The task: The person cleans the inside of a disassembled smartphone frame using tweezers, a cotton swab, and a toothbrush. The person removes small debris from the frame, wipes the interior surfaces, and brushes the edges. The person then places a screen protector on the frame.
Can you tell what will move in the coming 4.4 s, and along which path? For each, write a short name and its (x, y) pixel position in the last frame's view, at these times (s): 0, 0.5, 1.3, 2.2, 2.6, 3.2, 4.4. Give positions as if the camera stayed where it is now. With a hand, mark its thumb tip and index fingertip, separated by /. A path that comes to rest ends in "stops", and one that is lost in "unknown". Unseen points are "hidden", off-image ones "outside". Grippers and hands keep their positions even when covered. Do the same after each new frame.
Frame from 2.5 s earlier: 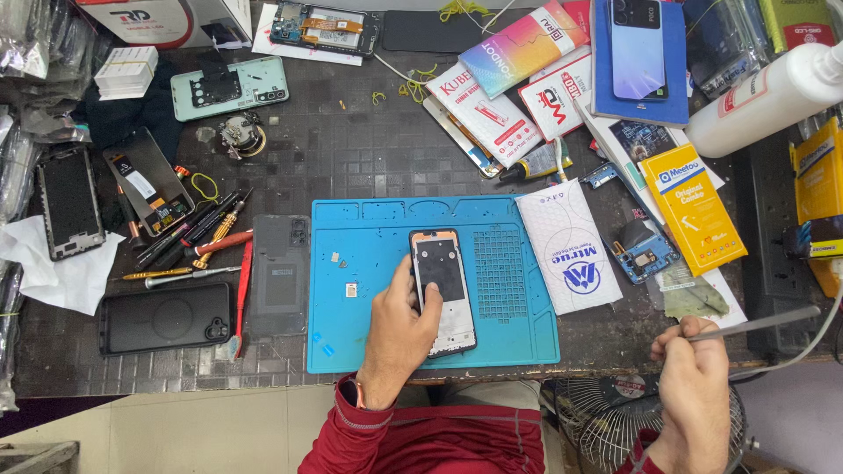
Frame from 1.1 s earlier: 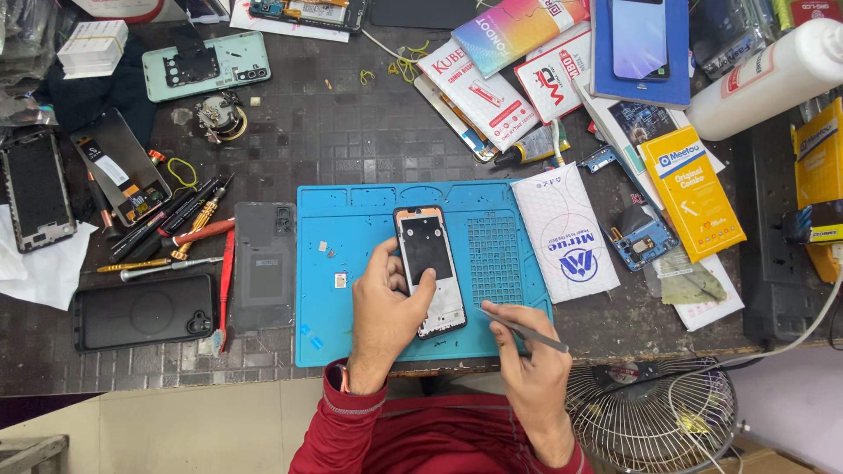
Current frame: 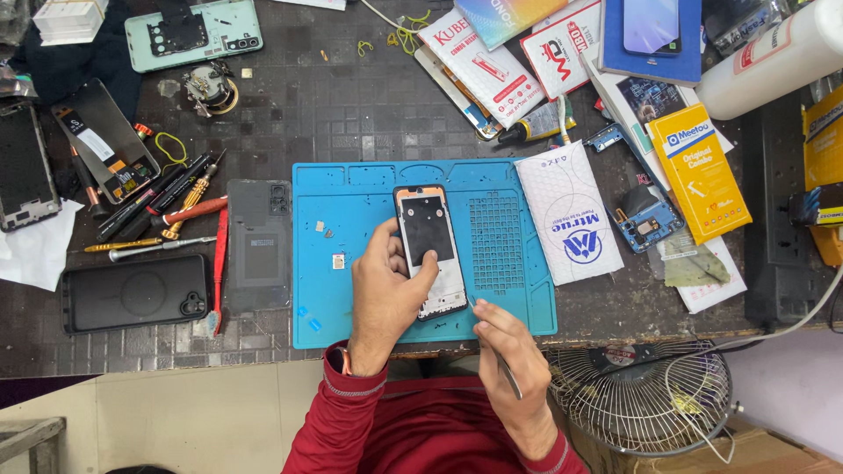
metal tweezers: (497, 350) (495, 344) (496, 309) (496, 281) (495, 279) (486, 252) (489, 237)
right hand: (481, 330)/(484, 324) (479, 321)/(480, 311) (479, 293)/(480, 284) (477, 264)/(479, 257) (477, 258)/(476, 250) (468, 243)/(471, 235) (465, 219)/(473, 220)

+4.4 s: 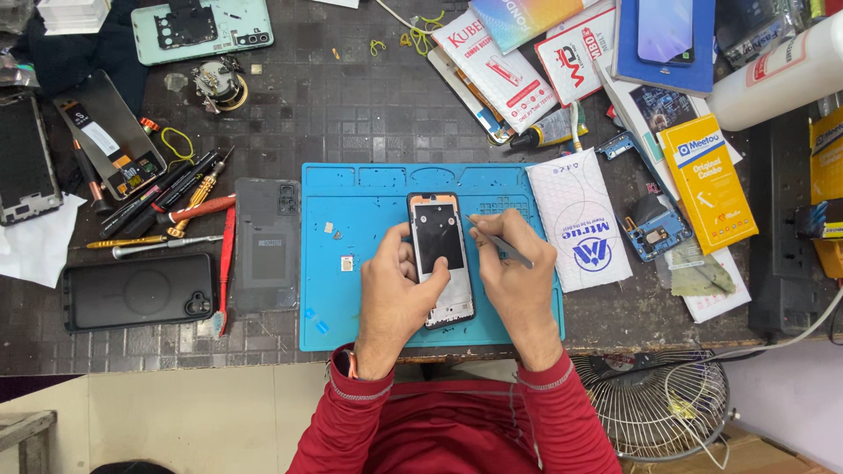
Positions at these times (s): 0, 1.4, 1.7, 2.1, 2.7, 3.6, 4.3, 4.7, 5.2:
metal tweezers: (501, 244) (499, 181) (508, 178) (500, 181) (496, 179) (499, 176) (502, 169) (501, 179) (501, 181)
right hand: (477, 224)/(485, 225) (475, 192)/(476, 186) (475, 187)/(479, 182) (476, 190)/(478, 184) (478, 191)/(477, 185) (478, 194)/(479, 188) (478, 190)/(478, 185) (479, 193)/(477, 188) (478, 199)/(478, 195)

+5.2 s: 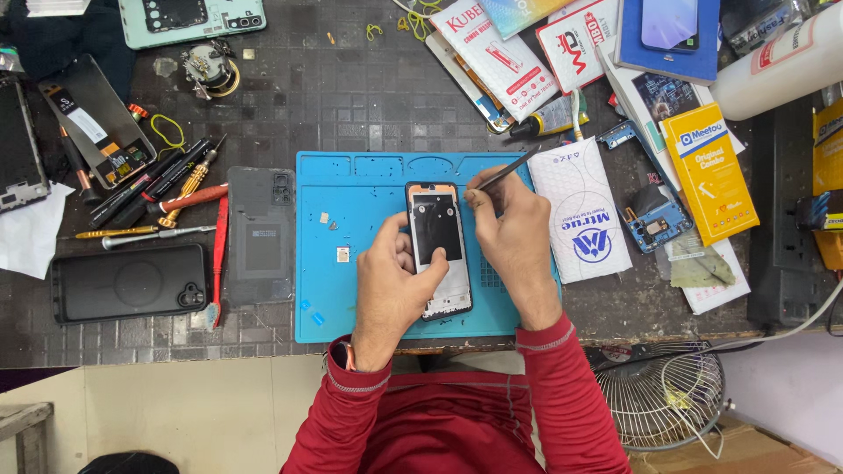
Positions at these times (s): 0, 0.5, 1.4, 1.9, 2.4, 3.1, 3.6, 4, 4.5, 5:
black and silver smartphone frame with copper end: (437, 248) (439, 249) (438, 249) (438, 251) (453, 237) (458, 322) (450, 250) stops
metal tweezers: (501, 172) (504, 168) (454, 158) (474, 154) (520, 261) (466, 286) (543, 213) (548, 230) (548, 228) (544, 218)
left hand: (440, 252)/(420, 217) (441, 253)/(420, 216) (441, 253)/(422, 214) (441, 255)/(422, 216) (457, 263)/(433, 221) (461, 327)/(464, 303) (452, 244)/(451, 222) stops
right hand: (477, 191)/(476, 186) (476, 177)/(474, 171) (459, 189)/(466, 178) (478, 170)/(479, 166) (492, 272)/(487, 262) (500, 282)/(485, 260) (521, 231)/(520, 217) (515, 235)/(521, 230) (513, 235)/(522, 230) (512, 228)/(516, 224)

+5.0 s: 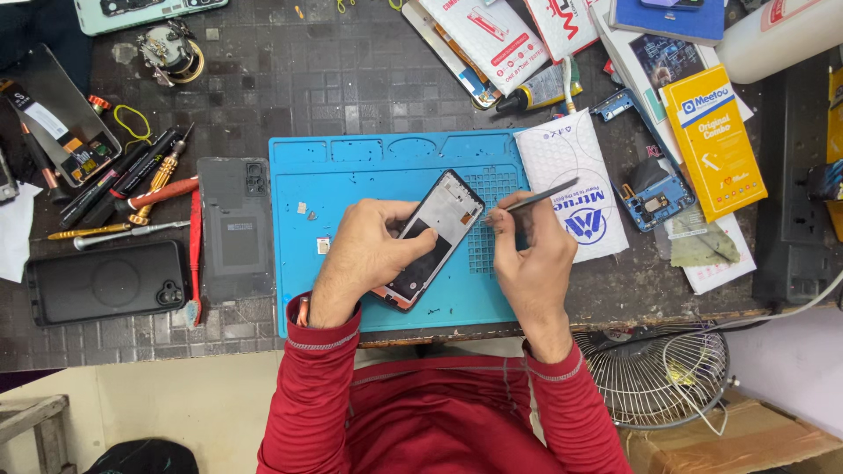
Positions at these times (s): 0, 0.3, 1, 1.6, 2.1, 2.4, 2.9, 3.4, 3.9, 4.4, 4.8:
metal tweezers: (531, 200) (528, 210) (496, 238) (462, 275) (459, 296) stops
right hand: (496, 212)/(501, 207) (484, 232)/(490, 224) (464, 249)/(471, 242) (442, 287)/(446, 280) (428, 305)/(432, 301) (428, 307)/(432, 299) (427, 307)/(431, 299) (428, 305)/(432, 298) (429, 305)/(434, 300) (435, 306)/(437, 303) (428, 305)/(430, 301)

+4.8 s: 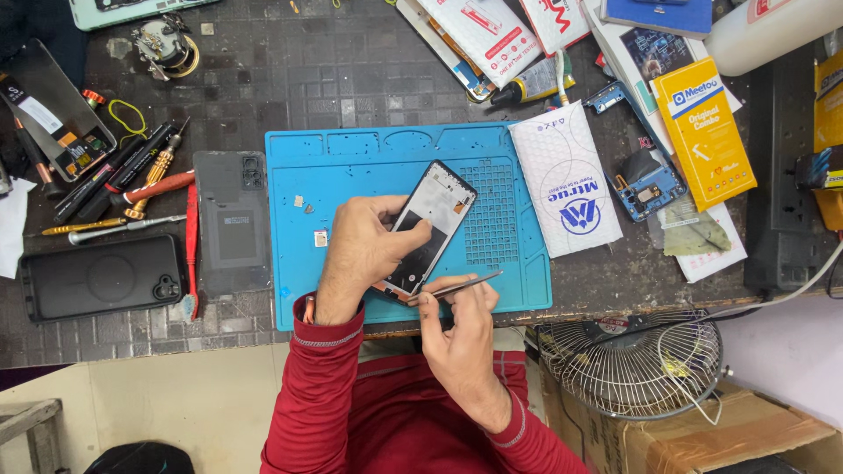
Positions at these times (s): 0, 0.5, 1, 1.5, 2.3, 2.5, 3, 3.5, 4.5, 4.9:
metal tweezers: (454, 287) (467, 291) (480, 283) (480, 282) (476, 269) (463, 280) (484, 253) (491, 233) (521, 183) (520, 178)
right hand: (427, 298)/(430, 293) (439, 294)/(440, 293) (449, 285)/(451, 283) (449, 284)/(453, 283) (444, 285)/(447, 282) (440, 289)/(441, 284) (451, 268)/(454, 269) (462, 247)/(468, 247) (494, 189)/(498, 184) (497, 183)/(497, 177)

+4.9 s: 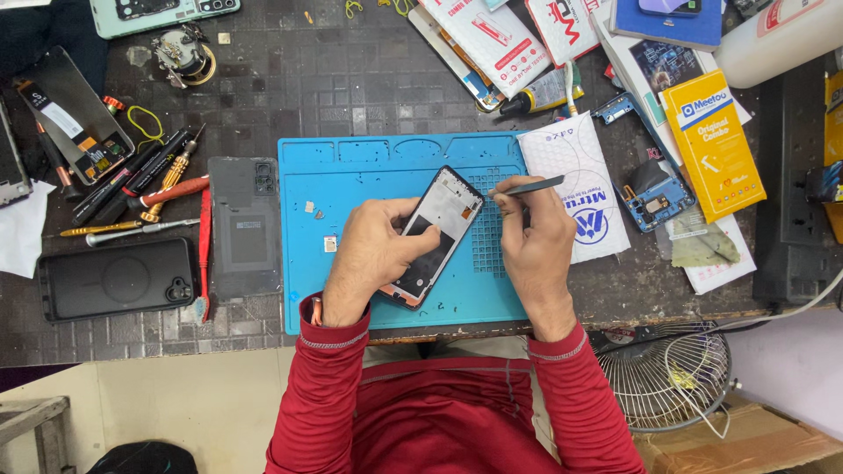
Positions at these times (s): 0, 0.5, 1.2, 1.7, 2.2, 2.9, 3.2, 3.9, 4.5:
black and silver smartphone frame with copper end: (432, 236) (432, 235) (428, 238) (430, 238) (429, 238) (436, 201) (422, 231) (416, 237) (414, 230)
metal tweezers: (527, 187) (513, 203) (513, 200) (519, 186) (524, 192) (576, 275) (563, 252) (541, 242) (531, 250)
left hand: (436, 232)/(439, 210) (435, 230)/(438, 208) (434, 230)/(434, 214) (437, 230)/(438, 214) (435, 230)/(433, 215) (436, 212)/(425, 189) (421, 239)/(407, 219) (419, 243)/(405, 230) (419, 235)/(403, 222)
right hand: (504, 192)/(505, 186) (497, 204)/(497, 201) (495, 199)/(489, 195) (496, 192)/(494, 188) (504, 201)/(504, 195) (544, 269)/(538, 257) (518, 249)/(520, 242) (501, 241)/(508, 234) (501, 242)/(497, 233)

